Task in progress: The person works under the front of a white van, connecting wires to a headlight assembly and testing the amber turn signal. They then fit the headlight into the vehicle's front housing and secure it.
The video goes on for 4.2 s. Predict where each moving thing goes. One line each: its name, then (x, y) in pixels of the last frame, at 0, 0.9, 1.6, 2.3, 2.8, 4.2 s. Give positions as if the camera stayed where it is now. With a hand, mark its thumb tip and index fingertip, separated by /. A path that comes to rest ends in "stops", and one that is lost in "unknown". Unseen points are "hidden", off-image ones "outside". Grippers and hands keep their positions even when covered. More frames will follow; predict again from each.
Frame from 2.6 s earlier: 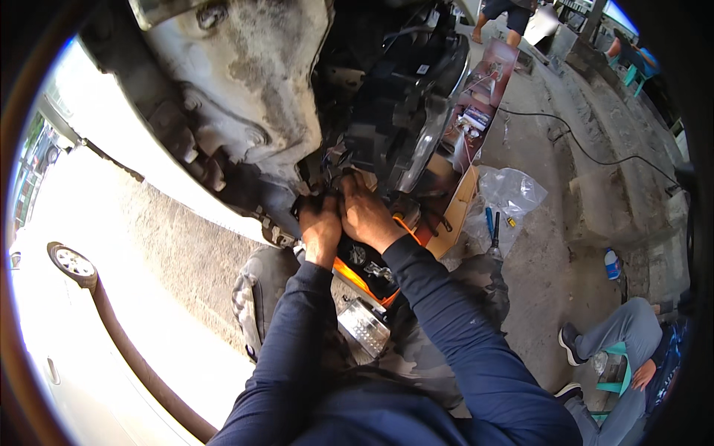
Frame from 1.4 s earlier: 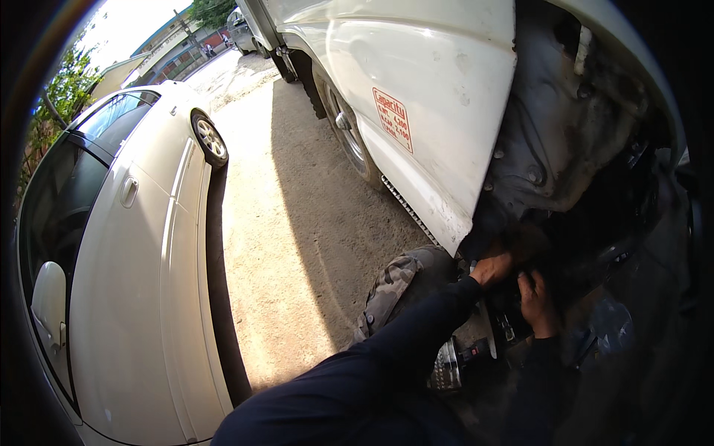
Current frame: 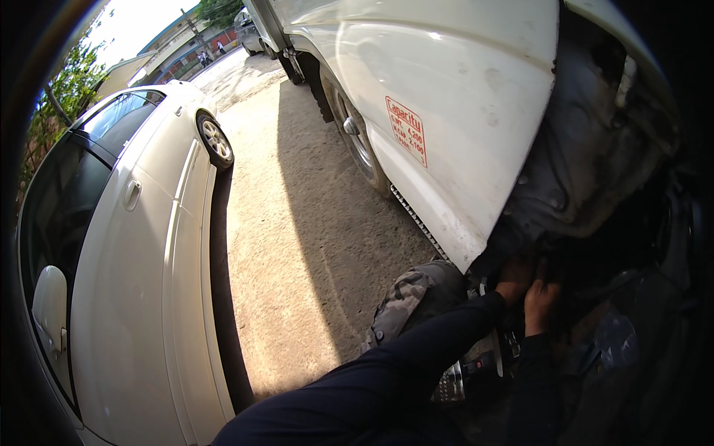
left hand: (538, 266)/(537, 242) (529, 271)/(526, 261) (522, 273)/(521, 262) (523, 268)/(523, 260) (516, 265)/(515, 250) (520, 262)/(517, 256)
right hand: (544, 263)/(550, 252) (542, 261)/(543, 251) (541, 271)/(535, 263) (534, 280)/(538, 266) (542, 261)/(541, 253) (545, 257)/(543, 248)

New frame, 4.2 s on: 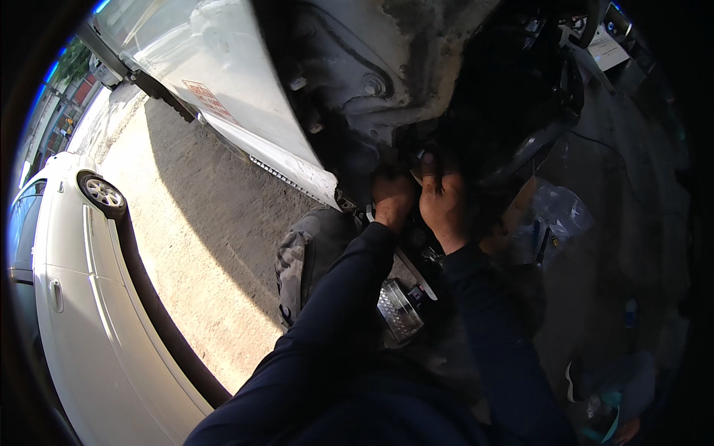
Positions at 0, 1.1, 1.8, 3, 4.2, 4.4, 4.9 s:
left hand: (409, 174)/(404, 169) (398, 180)/(399, 167) (407, 171)/(405, 164) (422, 178)/(419, 169) (405, 182)/(403, 176) (404, 180)/(402, 173) (409, 167)/(407, 170)
right hand: (427, 158)/(423, 150) (423, 162)/(421, 148) (419, 157)/(420, 147) (432, 166)/(428, 154) (406, 150)/(410, 137) (406, 151)/(415, 140) (417, 171)/(420, 152)

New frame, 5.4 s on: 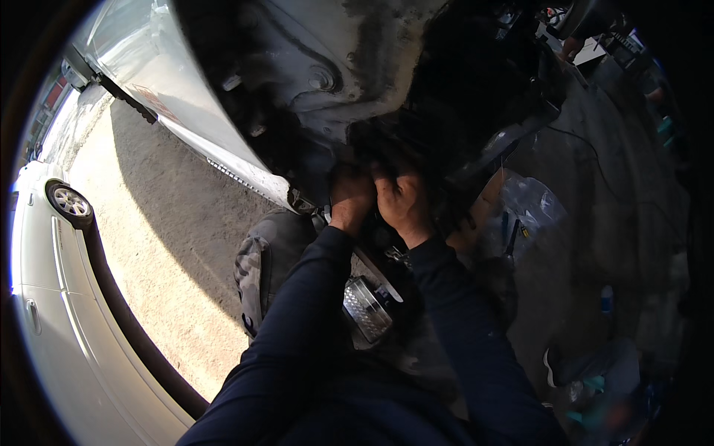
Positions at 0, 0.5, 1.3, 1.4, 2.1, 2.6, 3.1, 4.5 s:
left hand: (373, 169)/(366, 169) (367, 158)/(366, 168) (362, 158)/(359, 162) (364, 162)/(359, 161) (370, 169)/(366, 173) (367, 168)/(366, 171) (372, 161)/(369, 161) (392, 172)/(387, 161)
right hand: (373, 161)/(377, 142) (371, 156)/(374, 146) (376, 162)/(384, 144) (377, 168)/(385, 148) (373, 164)/(377, 144) (373, 155)/(372, 149) (367, 146)/(375, 138) (387, 171)/(390, 146)

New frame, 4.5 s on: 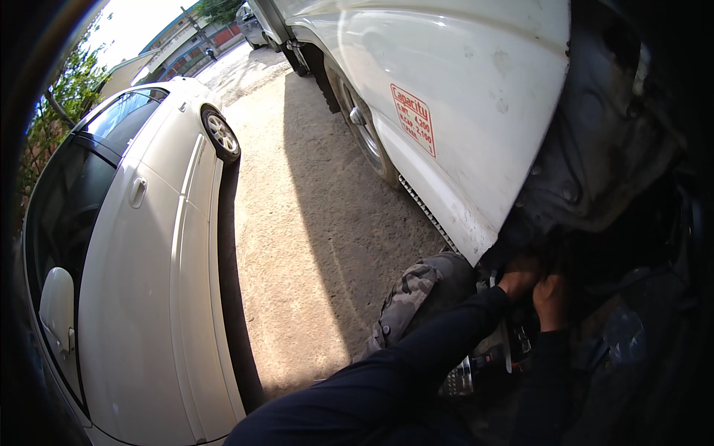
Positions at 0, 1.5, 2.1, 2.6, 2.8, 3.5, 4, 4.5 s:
white trim panel: (505, 346) (505, 346) (505, 346) (505, 346) (505, 346) (504, 326) (509, 333) (503, 322)
bundle of lamp wires: hidden (516, 243) (552, 282) (549, 297) stops
left hand: (543, 263)/(541, 252) (505, 244)/(519, 223) (518, 301)/(522, 284) (481, 335)/(492, 320) (482, 335)/(494, 312) (479, 316)/(485, 289) (494, 314)/(499, 275) (475, 291)/(483, 295)
right hand: (545, 262)/(555, 242) (583, 348)/(590, 339) (580, 307)/(587, 301) (577, 308)/(582, 300) (559, 348)/(561, 328) (497, 360)/(511, 353) stops

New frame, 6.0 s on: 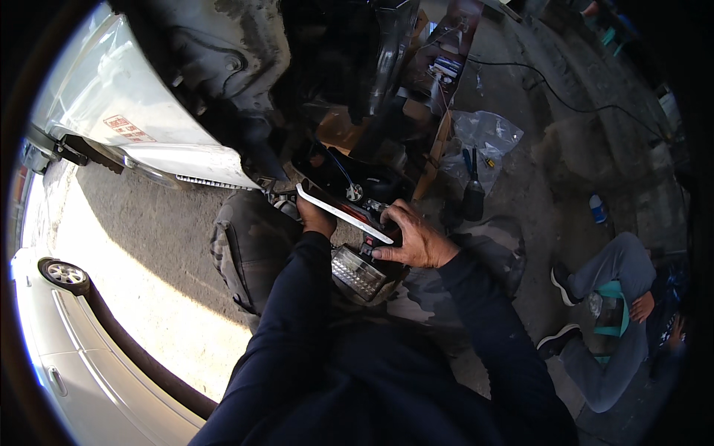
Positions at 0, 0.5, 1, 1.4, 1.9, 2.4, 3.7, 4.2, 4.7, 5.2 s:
clear corner lamp with amber bulb: (351, 190) (351, 185) (365, 186) (399, 160) (389, 129) (364, 113) (318, 43) (285, 55) (250, 103) (230, 92)
left hand: (303, 180)/(321, 180) (306, 181)/(324, 174) (299, 178)/(315, 172) (308, 177)/(293, 171) (309, 172)/(324, 168) (345, 174)/(352, 164) (234, 140)/(281, 113) (239, 123)/(265, 102) (233, 137)/(248, 116) (203, 144)/(251, 125)
right hand: (377, 251)/(388, 222) (375, 208)/(386, 197) (383, 156)/(398, 137) (404, 105)/(421, 69) (421, 60)/outside (234, 55)/(274, 3) (312, 133)/(361, 63) (281, 140)/(370, 73) (282, 165)/(337, 104) (286, 159)/(334, 90)

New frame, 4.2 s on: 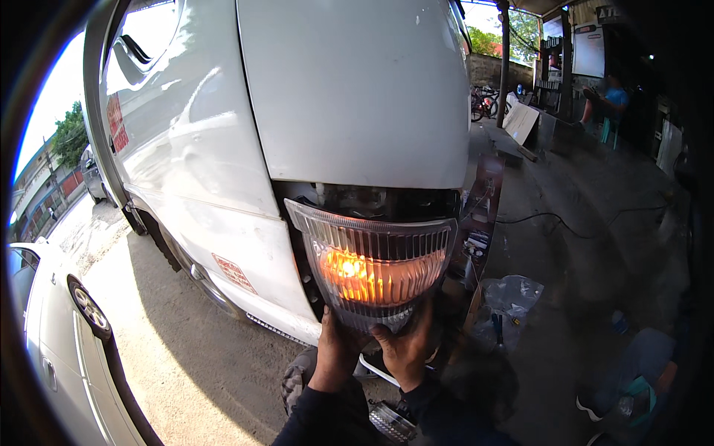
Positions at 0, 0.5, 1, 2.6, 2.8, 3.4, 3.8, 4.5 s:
clear corner lamp with amber bulb: (371, 268) (344, 298) (330, 287) (375, 315) (375, 314) (386, 312) (370, 298) (356, 297)
left hand: (336, 309)/(348, 292) (329, 316)/(339, 302) (306, 315)/(336, 306) (362, 323)/(318, 310) (366, 326)/(318, 306) (365, 330)/(311, 300) (366, 322)/(313, 297) (363, 329)/(302, 302)
right hand: (371, 332)/(424, 287) (365, 345)/(401, 307) (369, 342)/(401, 297) (374, 354)/(412, 304) (374, 353)/(405, 308) (379, 351)/(417, 304) (379, 349)/(414, 303) (370, 350)/(405, 303)

